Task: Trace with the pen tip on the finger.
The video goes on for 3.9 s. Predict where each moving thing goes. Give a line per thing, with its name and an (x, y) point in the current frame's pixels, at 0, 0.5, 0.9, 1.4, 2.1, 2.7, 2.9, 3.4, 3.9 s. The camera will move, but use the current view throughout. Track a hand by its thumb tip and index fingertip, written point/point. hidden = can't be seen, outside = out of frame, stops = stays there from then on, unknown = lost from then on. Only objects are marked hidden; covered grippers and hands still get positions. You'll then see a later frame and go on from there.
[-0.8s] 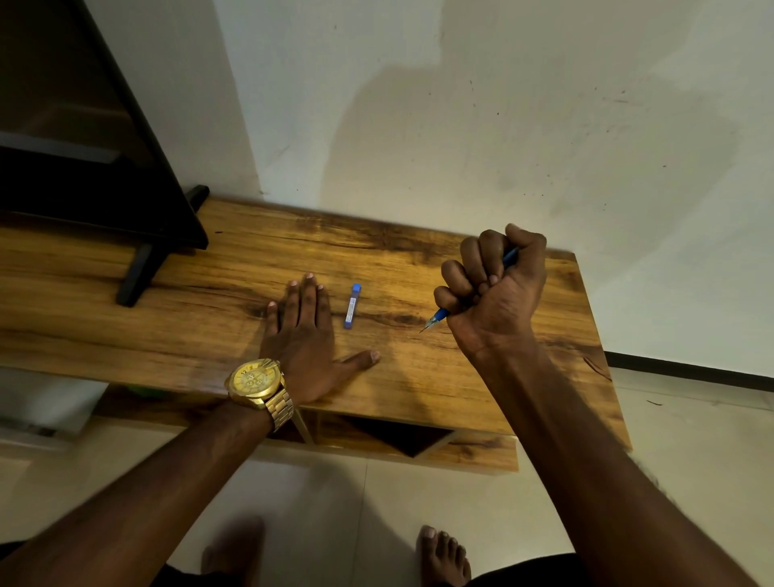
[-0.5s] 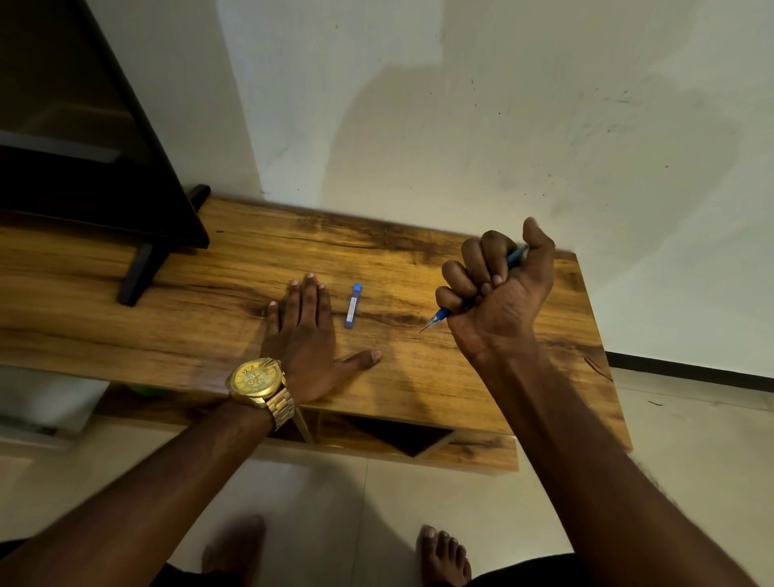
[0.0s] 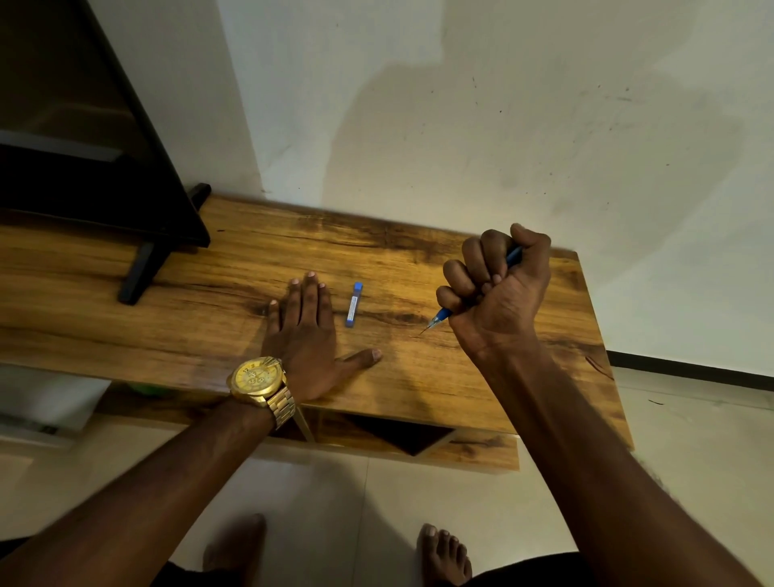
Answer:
blue mechanical pencil: (476, 288) (481, 286) (482, 286) (479, 289) (459, 297) (414, 261) (408, 266) (418, 316) (422, 317)
left hand: (379, 350)/(319, 279) (379, 347)/(318, 278) (372, 319)/(366, 284) (404, 335)/(383, 337) (408, 336)/(386, 335) (393, 315)/(387, 305) (388, 319)/(383, 299) (345, 329)/(312, 271) (344, 328)/(312, 268)
right hand: (508, 228)/(503, 280) (534, 232)/(509, 281) (522, 243)/(510, 279) (517, 250)/(507, 276) (492, 251)/(484, 279) (411, 258)/(390, 253) (407, 274)/(408, 269) (409, 315)/(422, 315) (430, 312)/(438, 321)

